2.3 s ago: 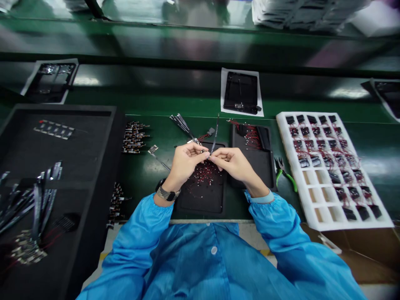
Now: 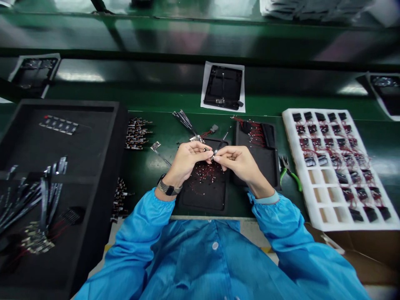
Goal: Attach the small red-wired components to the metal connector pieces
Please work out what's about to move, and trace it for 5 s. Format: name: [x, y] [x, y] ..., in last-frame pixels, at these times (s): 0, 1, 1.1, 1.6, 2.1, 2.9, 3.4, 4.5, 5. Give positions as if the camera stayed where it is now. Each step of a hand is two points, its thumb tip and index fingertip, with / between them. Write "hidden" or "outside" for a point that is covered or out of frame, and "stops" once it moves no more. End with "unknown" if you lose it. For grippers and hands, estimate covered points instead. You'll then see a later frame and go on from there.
small circuit board with flex cable: [216, 152] [176, 128] [178, 132] [179, 137] [186, 146] [206, 165] [205, 164] [206, 164] [194, 141]
left hand: [216, 154]/[211, 151] [172, 130]/[169, 126] [176, 131]/[174, 126] [183, 135]/[180, 129] [186, 139]/[186, 132] [208, 161]/[210, 160] [208, 159]/[209, 158] [210, 160]/[209, 158] [194, 143]/[190, 125]
right hand: [213, 159]/[214, 160] [203, 173]/[204, 172] [202, 171]/[204, 173] [208, 164]/[208, 164] [211, 164]/[211, 164] [209, 166]/[211, 168] [209, 164]/[210, 166] [209, 163]/[210, 164] [202, 184]/[197, 174]

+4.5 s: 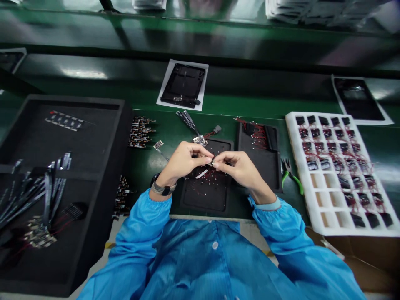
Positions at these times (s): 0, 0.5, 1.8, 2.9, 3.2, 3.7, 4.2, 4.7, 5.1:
small circuit board with flex cable: [209, 164] [198, 141] hidden hidden hidden hidden hidden hidden hidden
small circuit board with flex cable: [160, 148] [160, 148] [160, 148] [170, 158] [169, 149] [199, 132] [209, 139] [211, 143] [219, 148]
left hand: [213, 161]/[212, 159] [198, 143]/[195, 125] [183, 133]/[183, 135] [162, 148]/[165, 147] [167, 147]/[166, 148] [194, 136]/[189, 133] [206, 142]/[211, 144] [214, 148]/[214, 153] [221, 155]/[221, 159]
right hand: [212, 164]/[212, 164] [204, 184]/[199, 174] [237, 127]/[230, 120] [250, 132]/[249, 132] [254, 128]/[254, 131] [230, 146]/[226, 142] [228, 149]/[227, 146] [223, 154]/[221, 149] [221, 155]/[221, 156]

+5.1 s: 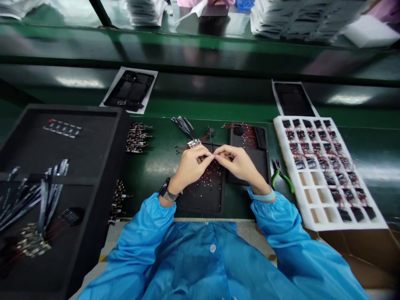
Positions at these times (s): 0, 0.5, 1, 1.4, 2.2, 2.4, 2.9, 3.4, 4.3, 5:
small circuit board with flex cable: [211, 150] [215, 151] [214, 151] [213, 153] [212, 156] [213, 155] [207, 150] [185, 143] [215, 163] [219, 160]
left hand: [214, 156]/[214, 160] [211, 153]/[207, 149] [212, 154]/[207, 150] [212, 155]/[207, 151] [213, 157]/[207, 153] [215, 158]/[208, 154] [206, 150]/[201, 146] [182, 139]/[179, 131] [217, 162]/[216, 167] [216, 158]/[218, 156]
right hand: [214, 157]/[214, 158] [214, 157]/[216, 159] [213, 158]/[215, 160] [212, 159]/[214, 161] [212, 161]/[214, 162] [212, 163]/[214, 163] [220, 159]/[220, 153] [217, 173]/[219, 174] [219, 158]/[219, 154] [229, 147]/[230, 150]

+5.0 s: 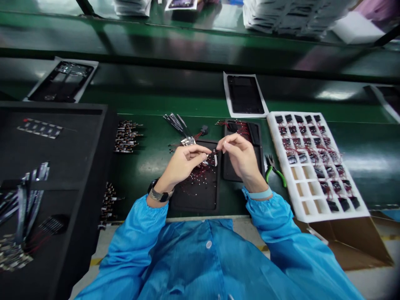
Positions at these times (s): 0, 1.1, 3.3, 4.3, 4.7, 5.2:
circuit panel strip with red dot: [41, 128] [41, 128] [41, 128] outside hidden hidden
left hand: [210, 155]/[212, 153] [205, 165]/[208, 165] [176, 76]/[175, 79] outside/[0, 92] unknown
right hand: [223, 144]/[224, 147] [209, 169]/[210, 171] [264, 123]/[265, 126] [262, 127]/[252, 130] [264, 128]/[252, 132] [263, 128]/[251, 133]

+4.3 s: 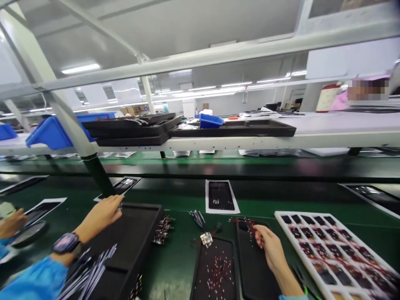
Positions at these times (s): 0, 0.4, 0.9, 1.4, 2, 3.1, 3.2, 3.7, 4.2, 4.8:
circuit panel strip with red dot: [120, 205] [166, 168] hidden hidden hidden hidden hidden hidden hidden hidden
left hand: [118, 208]/[125, 201] [164, 173]/[176, 161] [237, 123]/[250, 126] [236, 133]/[246, 126] [231, 126]/[236, 126] [144, 290]/[147, 282] outside outside outside outside
right hand: [255, 225]/[252, 228] [256, 226]/[253, 231] [257, 226]/[252, 232] [255, 226]/[252, 232] [254, 227]/[251, 232] [233, 249]/[233, 251] [231, 253]/[230, 255] [239, 281]/[240, 282] [234, 278]/[237, 279] [223, 226]/[211, 214]

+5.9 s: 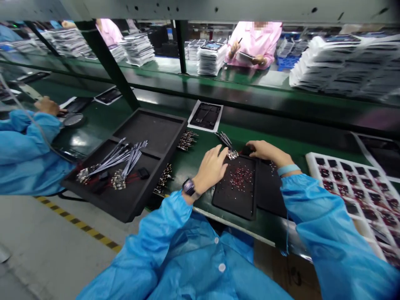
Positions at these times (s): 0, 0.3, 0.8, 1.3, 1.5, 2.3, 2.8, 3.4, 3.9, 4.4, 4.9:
large black tray with wired assemblies: [128, 158] [130, 154] [102, 153] [21, 137] [37, 143] [91, 142] [61, 139] outside [3, 177] [11, 186] outside
large empty black tray: hidden hidden [137, 168] [106, 163] [103, 165] [78, 174] [57, 178] [21, 201] [54, 211] [62, 213] [48, 225]
stack of circuit panels with flex cables: [164, 179] [164, 179] [164, 179] [164, 179] [164, 179] [164, 179] [164, 179] [164, 179] [152, 163] [159, 166] [156, 168]
left hand: [224, 163]/[227, 149] [142, 195]/[131, 192] [85, 201]/[79, 200] [14, 206]/outside [29, 206]/[17, 208] outside outside outside outside outside outside
right hand: [252, 154]/[246, 147] [240, 122]/[239, 122] [160, 146]/[167, 149] [138, 148]/[146, 154] [133, 146]/[138, 151] [114, 136]/[127, 140] [97, 136]/[107, 141] [121, 164]/[129, 155] [127, 162]/[137, 147] [124, 156]/[136, 146] [128, 161]/[135, 152]

